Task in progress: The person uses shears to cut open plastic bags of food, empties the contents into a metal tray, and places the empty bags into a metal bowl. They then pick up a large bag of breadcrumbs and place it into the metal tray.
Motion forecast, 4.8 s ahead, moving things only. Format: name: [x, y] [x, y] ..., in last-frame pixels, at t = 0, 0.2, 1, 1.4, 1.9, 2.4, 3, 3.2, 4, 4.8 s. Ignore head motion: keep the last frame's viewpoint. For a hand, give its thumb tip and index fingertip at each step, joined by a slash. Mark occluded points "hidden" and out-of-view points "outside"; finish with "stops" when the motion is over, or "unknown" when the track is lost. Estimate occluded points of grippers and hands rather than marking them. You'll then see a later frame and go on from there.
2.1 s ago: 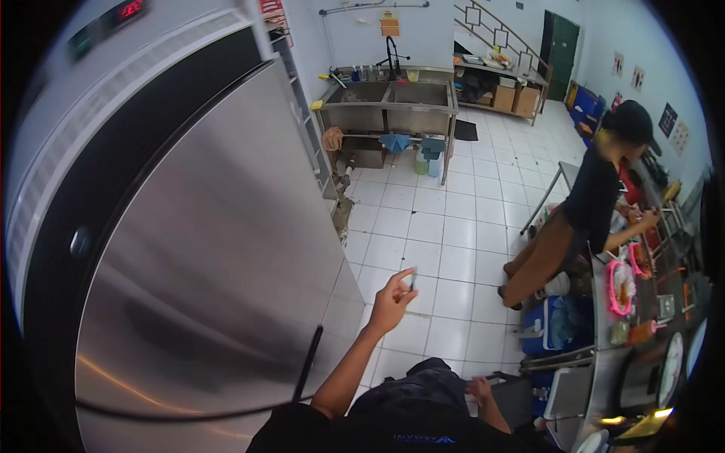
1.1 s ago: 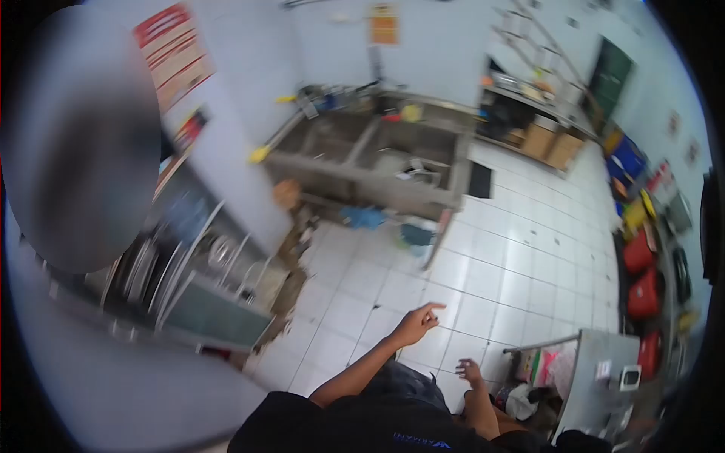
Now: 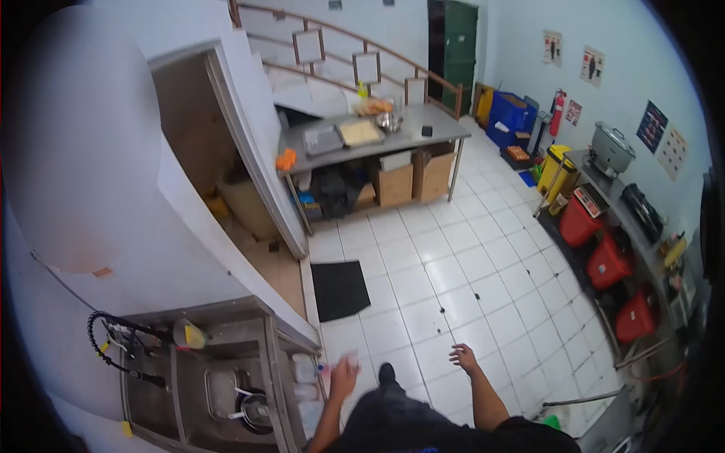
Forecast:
black-handled scissors: [355, 362] [375, 258] [380, 107] [379, 106] [408, 100] [403, 102] [392, 100] [391, 95] [391, 98] [401, 102]
left hand: [359, 367]/[355, 353] [379, 266]/[374, 249] [381, 114]/[377, 113] [380, 110]/[378, 106] [407, 102]/[410, 97] [401, 104]/[404, 100] [383, 93]/[382, 91] [390, 90]/[390, 87] [391, 95]/[394, 92] [366, 99]/[368, 109]
right hand: [455, 352]/[452, 348] [457, 346]/[454, 344] [462, 193]/[460, 194] [419, 139]/[417, 140] [410, 102]/[406, 106] [402, 104]/[399, 108] [396, 101]/[396, 100] [393, 102]/[394, 101] [395, 98]/[390, 102] [405, 98]/[399, 104]

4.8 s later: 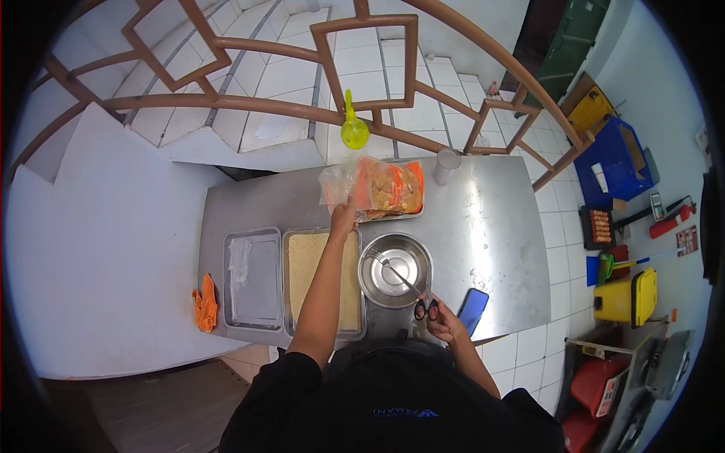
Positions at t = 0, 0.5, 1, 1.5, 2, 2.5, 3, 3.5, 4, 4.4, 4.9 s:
black-handled scissors: [427, 299] [430, 282] [414, 258] [407, 245] [401, 218] [401, 209] [400, 209] [399, 223] [400, 211] [397, 209] [393, 211]
orange-printed plastic food bag: [383, 187] [387, 187] [404, 176] stops
left hand: [351, 192]/[354, 212] [363, 165]/[352, 177] [405, 141]/[402, 155] [392, 151]/[392, 164] [393, 148]/[388, 163] [393, 147]/[386, 163] [393, 145]/[385, 159] [389, 145]/[381, 160] stops
right hand: [445, 300]/[421, 296] [441, 284]/[424, 282] [422, 269]/[409, 257] [411, 255]/[399, 251] [408, 217]/[390, 226] [410, 206]/[391, 215] [412, 205]/[388, 215] [410, 223]/[389, 232] [412, 207]/[391, 216] [408, 206]/[388, 214] [405, 205]/[385, 212]

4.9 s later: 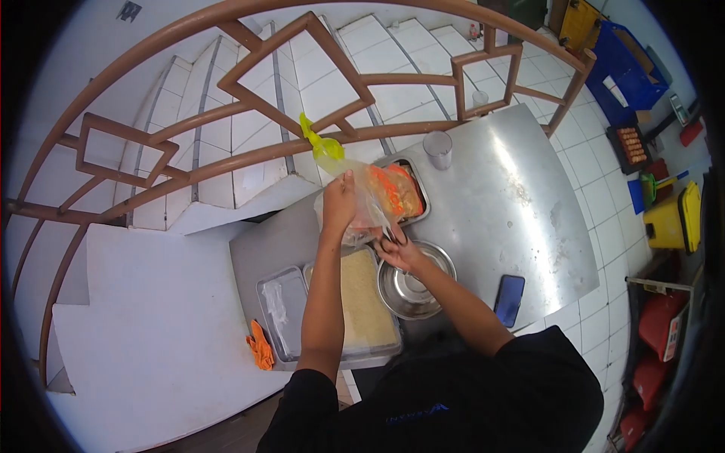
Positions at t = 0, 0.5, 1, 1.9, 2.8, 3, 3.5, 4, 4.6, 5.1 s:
black-handled scissors: [386, 230] [389, 236] [383, 216] [379, 214] [370, 202] [366, 196] [364, 185] [377, 261] [429, 295] [431, 244]
clear plastic offcut: hidden hidden hidden hidden hidden hidden hidden [282, 255] [339, 305] [339, 304]
left hand: [349, 173]/[352, 186] [348, 173]/[352, 188] [351, 175]/[355, 191] [346, 178]/[352, 197] [347, 180]/[351, 199] [345, 178]/[349, 199] [338, 181]/[347, 198] [275, 259]/[289, 268] [339, 305]/[323, 306] [341, 305]/[340, 316]
right hand: [397, 220]/[379, 233] [402, 226]/[381, 240] [394, 210]/[373, 220] [391, 208]/[364, 217] [391, 197]/[360, 201] [385, 192]/[355, 193] [380, 181]/[354, 188] [385, 255]/[372, 273] [429, 307]/[433, 292] [420, 255]/[421, 235]

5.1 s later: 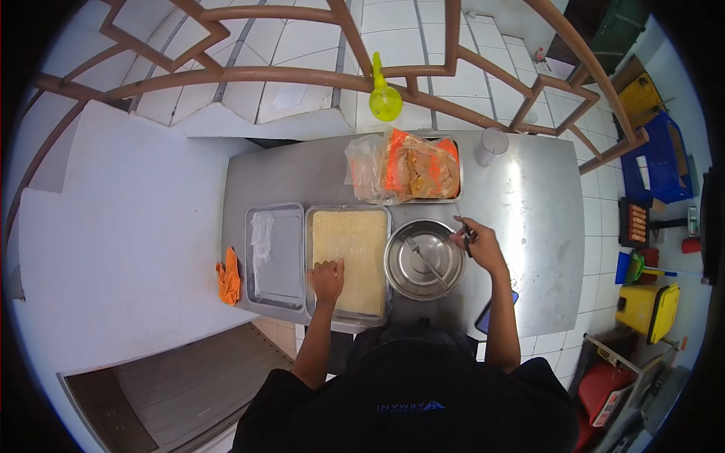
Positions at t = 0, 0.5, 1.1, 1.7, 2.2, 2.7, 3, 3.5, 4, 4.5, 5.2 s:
black-handled scissors: [464, 232] [453, 197] [464, 201] [474, 184] [476, 184] [475, 182] [473, 181] [471, 184] [476, 185] [469, 186] [466, 190]
orange-printed plastic food bag: [421, 166] [421, 167] [443, 159] [460, 161] stops
orange-printed plastic food bag: hidden hidden [402, 156] [402, 156] [409, 161] [409, 169] [393, 165] [396, 166] [406, 161] [409, 146] [410, 176]
clear plastic offcut: [348, 260] [368, 265] stops
left hand: [341, 261]/[335, 272] [394, 195]/[398, 208] [441, 176]/[440, 181] [426, 161]/[422, 169] [394, 158]/[382, 162] [386, 175]/[382, 181] [353, 155]/[352, 163] [431, 190]/[428, 184] [423, 174]/[417, 170] [386, 131]/[391, 132] [364, 161]/[342, 161]
right hand: [452, 239]/[457, 220] [444, 196]/[453, 180] [450, 201]/[463, 182] [455, 181]/[470, 179] [455, 181]/[473, 179] [456, 180]/[472, 178] [454, 182]/[472, 175] [454, 181]/[472, 177] [457, 185]/[474, 179] [450, 189]/[467, 183] [451, 190]/[467, 184]

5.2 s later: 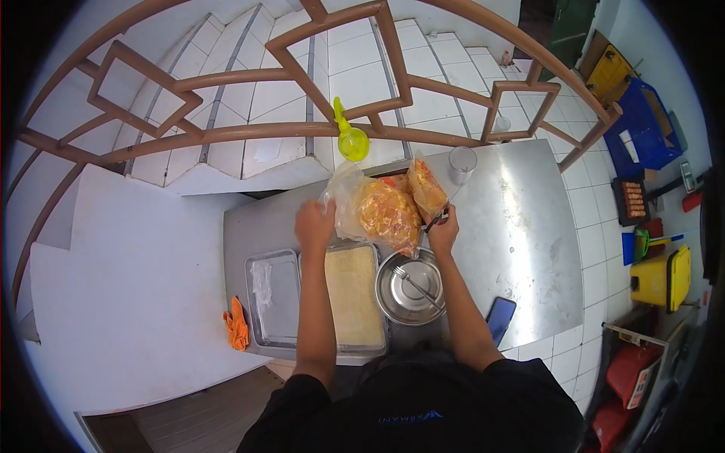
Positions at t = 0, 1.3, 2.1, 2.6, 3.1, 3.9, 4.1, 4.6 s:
black-handled scissors: [441, 213] [446, 229] [385, 257] [383, 257] [381, 244] [376, 242] stops
orange-printed plastic food bag: [381, 211] [397, 196] [390, 204] [388, 202] [389, 196] [389, 200] [388, 200] [385, 204]
left hand: [337, 203]/[318, 207] [369, 157]/[374, 168] [355, 172]/[355, 182] [357, 170]/[356, 181] [362, 161]/[364, 173] [352, 166]/[354, 179] stops
right hand: [426, 215]/[442, 206] [431, 230]/[444, 225] [386, 256]/[379, 266] [386, 251]/[374, 262] [387, 245]/[370, 256] [384, 240]/[366, 253] [384, 237]/[365, 251] [386, 231]/[364, 244]

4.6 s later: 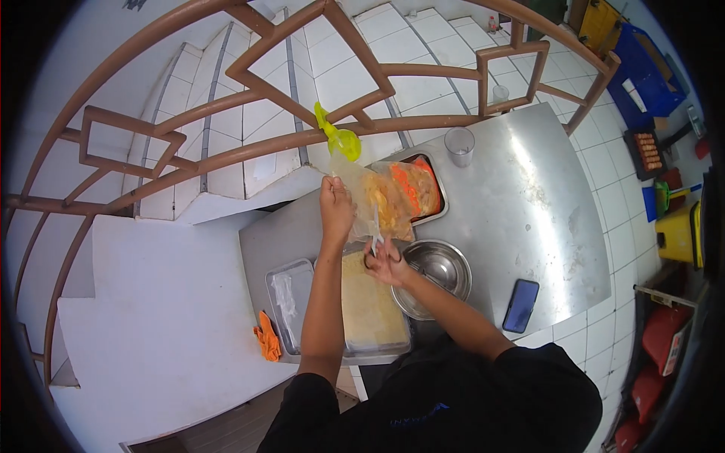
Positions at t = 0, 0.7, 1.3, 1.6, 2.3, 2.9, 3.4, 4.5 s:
black-handled scissors: [378, 243] [373, 238] [369, 207] [367, 191] [368, 180] [345, 210] [398, 216] [463, 209]
orange-printed plastic food bag: [418, 188] [418, 188] [418, 188] [418, 188] [418, 188] [418, 188] [418, 188] [436, 176]
orange-printed plastic food bag: [383, 204] [378, 205] [380, 202] [385, 203] [381, 206] [381, 206] [360, 213] [395, 182]
clear plastic offcut: hidden hidden hidden hidden [320, 208] [342, 283] [334, 294] [334, 294]
left hand: [338, 176]/[344, 189] [334, 174]/[341, 187] [330, 178]/[338, 190] [327, 180]/[336, 194] [286, 198]/[299, 209] [349, 270]/[336, 262] [360, 229]/[366, 239] [420, 205]/[418, 198]
right hand: [388, 232]/[368, 248] [386, 222]/[362, 240] [384, 202]/[356, 207] [382, 190]/[343, 188] [388, 175]/[354, 172] [344, 202]/[335, 209] [403, 225]/[400, 209] [442, 199]/[453, 200]

